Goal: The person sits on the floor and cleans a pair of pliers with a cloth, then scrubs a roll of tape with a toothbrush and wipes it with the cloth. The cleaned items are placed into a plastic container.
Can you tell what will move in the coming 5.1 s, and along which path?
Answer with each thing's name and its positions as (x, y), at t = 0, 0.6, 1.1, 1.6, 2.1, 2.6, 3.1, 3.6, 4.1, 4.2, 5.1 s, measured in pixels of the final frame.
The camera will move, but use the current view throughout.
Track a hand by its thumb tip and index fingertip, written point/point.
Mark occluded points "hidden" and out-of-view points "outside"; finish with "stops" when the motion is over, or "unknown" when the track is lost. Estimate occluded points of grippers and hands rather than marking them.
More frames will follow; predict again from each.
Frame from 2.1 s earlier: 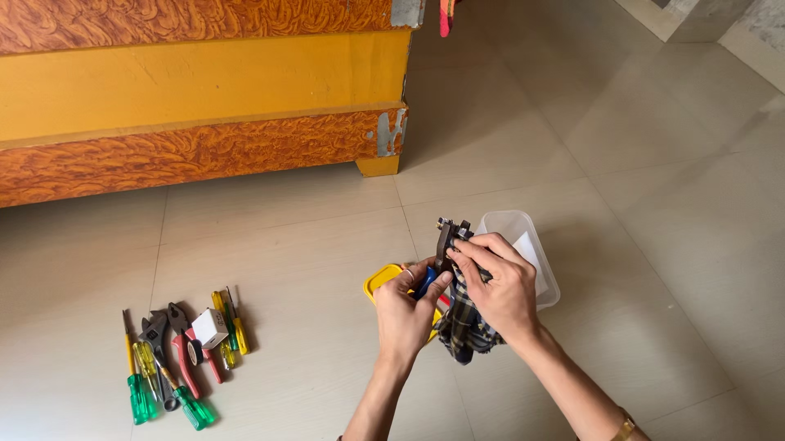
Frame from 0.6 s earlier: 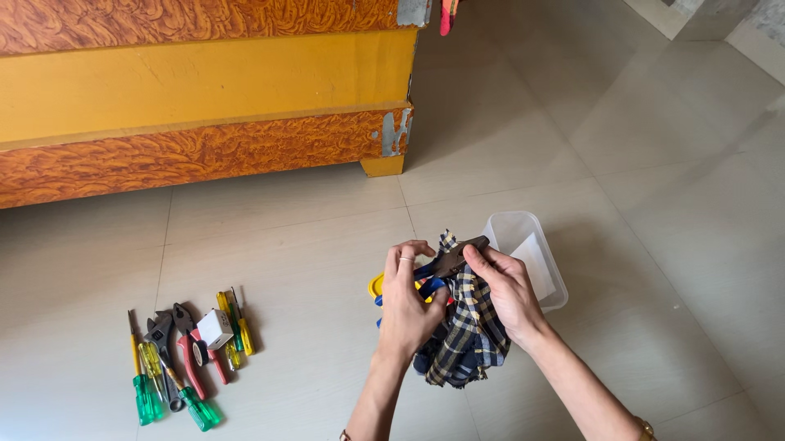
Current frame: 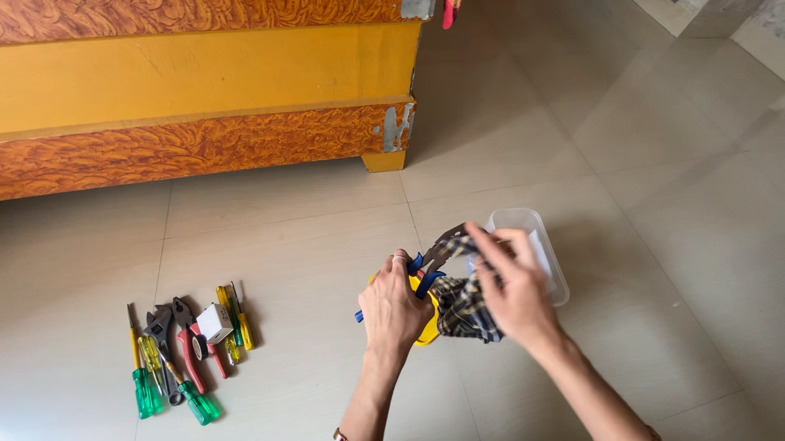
blue-handled pliers: (418, 271) (425, 272) (425, 273) (426, 268) (428, 273) (428, 277) (432, 275) (437, 284) stops
dark plaid cloth: (467, 301) (466, 315) (467, 309) (462, 319) (470, 314) (474, 311) (480, 309) (473, 294) (482, 292) (477, 285) (482, 305)
left hand: (419, 280)/(406, 265) (424, 299)/(413, 270) (425, 300)/(412, 270) (422, 292)/(411, 259) (427, 293)/(417, 265) (413, 295)/(417, 270) (434, 303)/(423, 272) (439, 322)/(446, 294) (436, 321)/(444, 294) (441, 320)/(447, 295) (437, 334)/(451, 300)
right hand: (478, 267)/(470, 234) (483, 283)/(438, 255) (481, 283)/(450, 253) (468, 294)/(436, 269) (490, 281)/(448, 248) (490, 285)/(458, 245) (499, 256)/(487, 226) (495, 269)/(455, 246) (509, 255)/(507, 227) (497, 253)/(488, 232) (488, 248)/(483, 227)

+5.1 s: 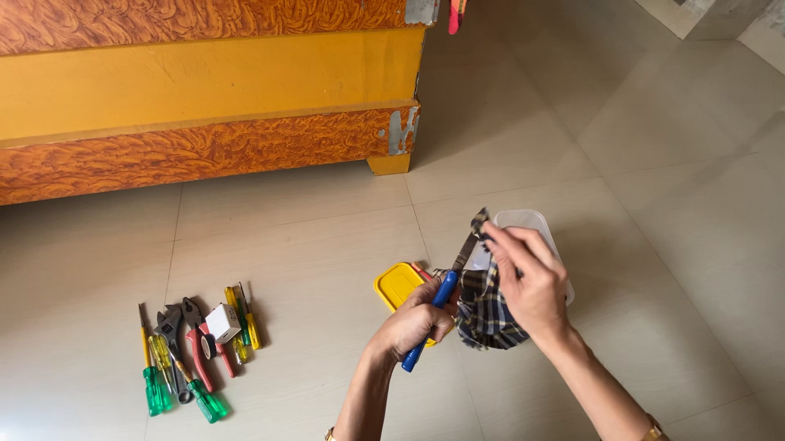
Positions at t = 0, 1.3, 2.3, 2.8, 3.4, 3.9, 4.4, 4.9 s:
dark plaid cloth: (487, 304) (475, 321) (457, 352) (491, 355) (469, 339) (465, 345) (486, 318) (475, 331)
left hand: (443, 333)/(456, 299) (435, 329)/(445, 297) (444, 331)/(456, 289) (433, 327)/(436, 302) (445, 323)/(454, 279) (440, 320)/(445, 277) (438, 318)/(442, 285) (445, 324)/(446, 280)
right hand: (493, 248)/(488, 227) (481, 278)/(448, 261) (453, 286)/(441, 265) (470, 280)/(455, 272) (455, 280)/(446, 252) (460, 267)/(455, 252) (491, 251)/(495, 232) (465, 270)/(457, 251)

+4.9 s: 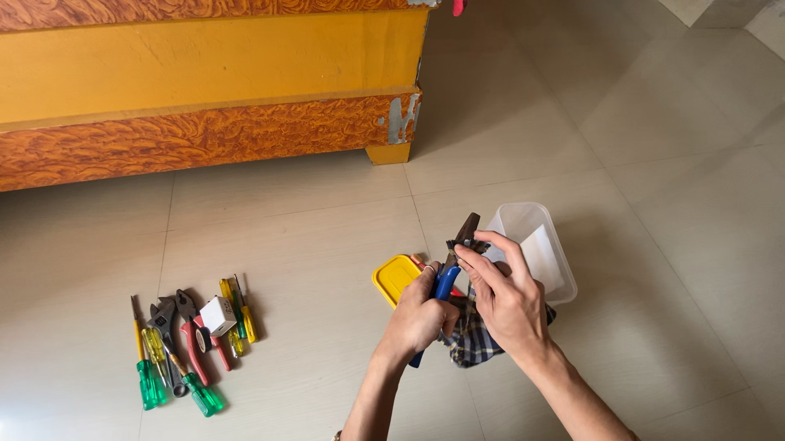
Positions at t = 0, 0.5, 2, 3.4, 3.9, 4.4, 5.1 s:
dark plaid cloth: (478, 328) (477, 334) (489, 344) (498, 303) (489, 330) (509, 275) (450, 300)
left hand: (447, 320)/(448, 275) (448, 322)/(439, 269) (441, 308)/(427, 258) (451, 317)/(439, 261) (450, 309)/(437, 260) (464, 314)/(466, 280) (410, 253)/(474, 278)
right hand: (469, 266)/(461, 247) (465, 263)/(471, 252) (478, 260)/(479, 261) (496, 226)/(515, 239) (471, 258)/(493, 261) (554, 188)/(551, 200) (465, 265)/(459, 238)

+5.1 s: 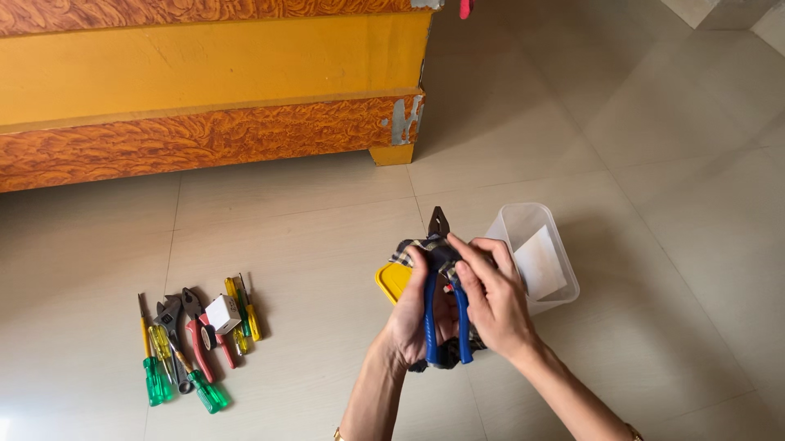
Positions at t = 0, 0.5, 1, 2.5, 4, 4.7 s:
blue-handled pliers: (443, 277) (447, 286) (432, 279) (434, 268) stops
dark plaid cloth: (449, 300) (478, 291) (454, 330) (474, 313) (502, 295) (494, 298)
left hand: (409, 253)/(473, 278) (432, 261)/(461, 282) (394, 253)/(442, 265) (420, 248)/(439, 264) (422, 241)/(436, 250) (415, 243)/(437, 256)
right hand: (464, 265)/(458, 239) (449, 268)/(457, 240) (429, 286)/(438, 280) (427, 309)/(425, 296) (470, 307)/(438, 295) (465, 301)/(433, 297)

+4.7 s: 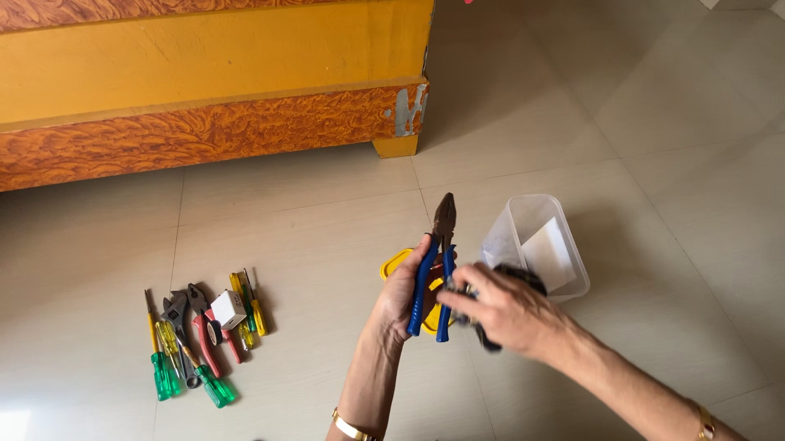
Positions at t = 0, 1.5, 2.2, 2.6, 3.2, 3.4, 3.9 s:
blue-handled pliers: (438, 261) (438, 268) (442, 272) (426, 265) (429, 265) (439, 270) (448, 280)
dark plaid cloth: (503, 294) (456, 343) (469, 331) (443, 368) (447, 363) (463, 332) (482, 313)
left hand: (422, 238)/(444, 252) (437, 254)/(451, 253) (431, 244)/(454, 256) (416, 236)/(439, 238) (419, 235)/(449, 225) (425, 244)/(455, 237) (434, 252)/(463, 264)
right hand: (473, 297)/(441, 294) (442, 281)/(439, 270) (452, 281)/(455, 269) (459, 340)/(425, 334) (461, 345)/(424, 344) (481, 287)/(445, 281) (486, 259)/(460, 251)

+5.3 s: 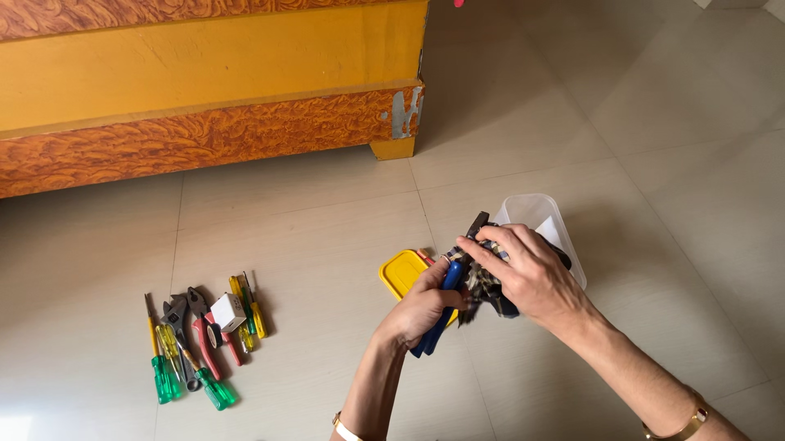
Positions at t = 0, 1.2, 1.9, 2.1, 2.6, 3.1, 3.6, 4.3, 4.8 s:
dark plaid cloth: (491, 284) (497, 283) (486, 306) (500, 283) (482, 291) (481, 298) (506, 278) (477, 304) (480, 311)
left hand: (465, 305)/(472, 265) (453, 302)/(456, 250) (435, 291)/(433, 225) (437, 293)/(430, 228) (441, 298)/(433, 229) (440, 289)/(447, 230) (472, 274)/(455, 254) (444, 255)/(466, 261) (450, 260)/(466, 243)
right hand: (506, 260)/(465, 239) (514, 262)/(480, 235) (501, 273)/(470, 253) (514, 254)/(488, 229) (476, 275)/(468, 248) (469, 265)/(462, 250) (523, 214)/(523, 212) (469, 261)/(471, 244) (474, 265)/(471, 253)

